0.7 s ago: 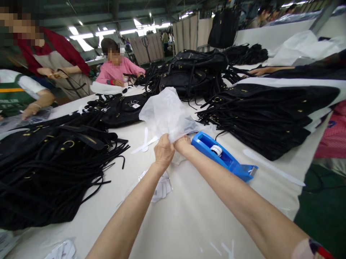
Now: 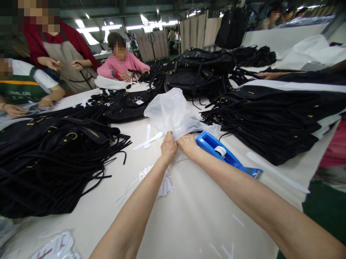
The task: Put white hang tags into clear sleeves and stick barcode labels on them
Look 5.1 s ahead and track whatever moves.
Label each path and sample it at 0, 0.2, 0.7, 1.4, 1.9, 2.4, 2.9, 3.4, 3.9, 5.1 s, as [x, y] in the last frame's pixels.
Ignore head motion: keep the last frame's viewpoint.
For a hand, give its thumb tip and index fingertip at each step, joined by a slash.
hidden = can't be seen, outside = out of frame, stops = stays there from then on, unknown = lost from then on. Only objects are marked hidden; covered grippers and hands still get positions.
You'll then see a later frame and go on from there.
stack of barcode label strips: hidden hidden hidden [186, 148] [186, 229] outside outside outside stops
left hand: [175, 140]/[174, 134] [177, 140]/[174, 135] [177, 143]/[175, 137] [181, 144]/[177, 138] [152, 166]/[151, 149] outside outside outside outside outside
right hand: [182, 142]/[182, 143] [182, 140]/[182, 140] [181, 145]/[181, 147] [193, 161]/[191, 163] [214, 257]/[196, 241] outside outside outside unknown

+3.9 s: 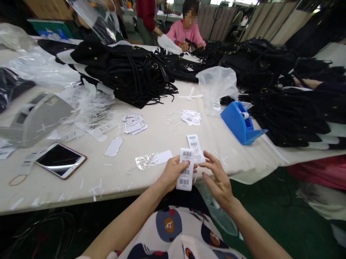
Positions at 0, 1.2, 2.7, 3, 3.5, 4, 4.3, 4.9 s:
single barcode label strip: [185, 169] [187, 178] [211, 144] stops
small barcode sticker: hidden hidden [180, 159] [172, 155] [168, 156] [174, 158] [177, 161] [165, 156]
left hand: [193, 163]/[193, 160] [193, 171]/[186, 178] [175, 153]/[175, 157] [166, 152]/[167, 154] [165, 153]/[166, 154] [170, 157]/[171, 158] [171, 160]/[173, 159] [157, 164]/[160, 158]
right hand: [203, 174]/[196, 165] [193, 165]/[191, 171] [193, 154]/[187, 149] [181, 156]/[180, 157] [206, 170]/[207, 173] [212, 161]/[214, 164] [185, 161]/[185, 161] [170, 152]/[172, 156]

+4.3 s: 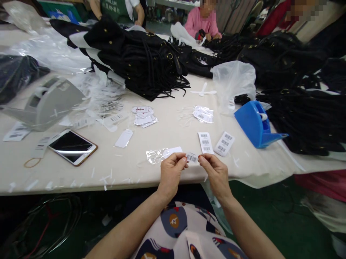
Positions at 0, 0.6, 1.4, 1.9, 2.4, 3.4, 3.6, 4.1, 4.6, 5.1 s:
white hang tag with clear sleeve: [167, 154] [173, 153] [171, 154] [172, 153] [170, 154] [172, 154] [173, 153] [171, 159] [191, 137] [208, 116]
small barcode sticker: [192, 158] [179, 152] [174, 153] [175, 153] [175, 153] [175, 154] [175, 153] [186, 144] [196, 135] [211, 115]
left hand: [187, 157]/[188, 156] [169, 159]/[172, 153] [168, 159]/[168, 159] [168, 160]/[171, 157] [168, 160]/[171, 157] [165, 158]/[162, 152] [169, 158]/[167, 150] [181, 155]/[176, 147] [186, 142]/[182, 140] [156, 108]/[158, 104]
right hand: [202, 159]/[200, 159] [184, 149]/[186, 152] [177, 150]/[179, 153] [177, 150]/[179, 153] [175, 156]/[174, 149] [178, 153]/[181, 148] [179, 151]/[182, 147] [187, 149]/[182, 151] [202, 129]/[201, 134] [218, 114]/[217, 114]

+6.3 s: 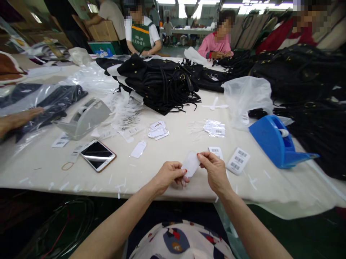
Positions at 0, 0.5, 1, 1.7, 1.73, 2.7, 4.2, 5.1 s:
single barcode label strip: [238, 161] [238, 161] [238, 161] [238, 161] [238, 161] [242, 159] [225, 170] [218, 171]
white hang tag with clear sleeve: [190, 165] [193, 172] [192, 172] [182, 171] [182, 171] [192, 168] [180, 173] [180, 173]
left hand: [189, 171]/[187, 173] [192, 173]/[190, 173] [189, 171]/[188, 173] [169, 172]/[170, 166] [170, 171]/[172, 164] [187, 169]/[190, 171] [224, 174]/[225, 175] [215, 176]/[219, 180]
right hand: [198, 155]/[198, 157] [192, 167]/[190, 170] [199, 163]/[198, 168] [193, 163]/[193, 169] [193, 163]/[193, 169] [213, 157]/[223, 149] [225, 175]/[222, 166] [222, 173]/[221, 168]

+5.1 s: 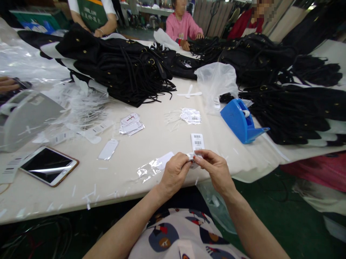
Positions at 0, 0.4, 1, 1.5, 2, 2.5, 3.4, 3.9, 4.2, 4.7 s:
single barcode label strip: [193, 157] [196, 158] [207, 156] [205, 155] stops
small barcode sticker: hidden hidden [211, 158] [191, 175] [187, 175] [178, 177] [164, 201] [162, 188] [161, 171] [169, 159]
left hand: [190, 162]/[194, 165] [191, 165]/[197, 165] [197, 150]/[197, 148] [198, 164]/[196, 168] [108, 184]/[107, 189] [77, 209]/[76, 206] [164, 187]/[161, 191] [160, 177]/[157, 183] [153, 172]/[156, 171] [153, 173]/[159, 166]
right hand: [196, 158]/[195, 154] [204, 155]/[203, 155] [217, 161]/[226, 148] [198, 179]/[202, 152] [191, 173]/[194, 154] [183, 174]/[182, 156] [171, 202]/[170, 168] [170, 186]/[169, 171] [172, 175]/[173, 170] [171, 157]/[174, 158]

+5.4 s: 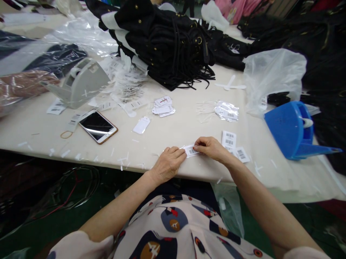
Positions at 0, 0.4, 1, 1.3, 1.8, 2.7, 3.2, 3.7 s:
white hang tag with clear sleeve: [189, 151] [190, 150] [193, 150] [191, 150] [189, 151] [194, 155] [216, 144] [235, 106]
small barcode sticker: [192, 150] [193, 150] [195, 150] [194, 150] [193, 151] [206, 147] [215, 144] [240, 107]
left hand: [183, 159]/[186, 156] [183, 160]/[189, 153] [182, 160]/[190, 153] [183, 159]/[190, 154] [180, 155]/[175, 146] [199, 154]/[195, 146] [212, 150]/[204, 144] [210, 103]/[209, 104]
right hand: [194, 148]/[196, 149] [194, 147]/[196, 149] [197, 148]/[199, 143] [190, 159]/[193, 145] [197, 153]/[200, 145] [206, 152]/[201, 151] [223, 136]/[218, 141] [251, 100]/[248, 108]

